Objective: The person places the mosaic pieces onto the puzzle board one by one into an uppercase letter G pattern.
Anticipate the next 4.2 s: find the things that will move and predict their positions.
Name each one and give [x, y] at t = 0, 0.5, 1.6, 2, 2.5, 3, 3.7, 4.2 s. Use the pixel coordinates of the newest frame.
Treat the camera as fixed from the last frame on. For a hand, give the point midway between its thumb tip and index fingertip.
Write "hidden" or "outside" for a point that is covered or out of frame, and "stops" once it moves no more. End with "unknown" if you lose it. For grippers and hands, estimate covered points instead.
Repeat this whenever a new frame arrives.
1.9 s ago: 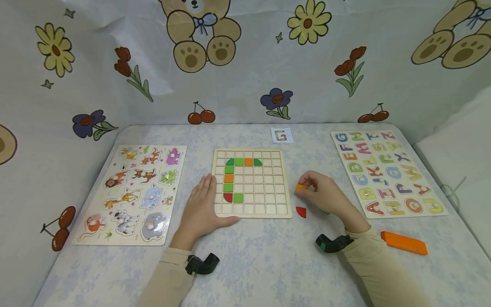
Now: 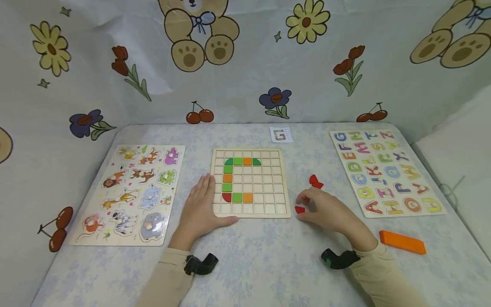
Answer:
red quarter-circle tile: [300, 209] [303, 206] [264, 195] [258, 197] stops
green square tile: [326, 207] [326, 207] [326, 207] [326, 207] [326, 207] [327, 204] [322, 201] [276, 190]
right hand: [301, 212] [305, 206] [264, 199] [259, 200] [268, 204] [316, 205] [322, 204] [277, 192]

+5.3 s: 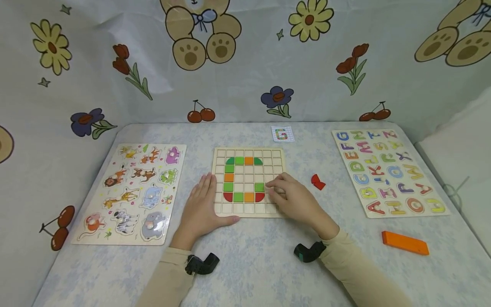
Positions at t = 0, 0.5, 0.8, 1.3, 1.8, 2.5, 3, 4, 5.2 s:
red quarter-circle tile: [320, 185] [320, 184] [322, 189] [320, 192] [297, 183] [260, 175] [258, 179] [259, 179] hidden
red quarter-circle tile: [315, 179] [315, 179] [315, 179] [315, 179] [315, 179] [315, 179] [315, 179] [315, 179] [249, 177]
right hand: [271, 192] [322, 186] [325, 195] [321, 196] [298, 186] [261, 179] [262, 181] [318, 181] [251, 179]

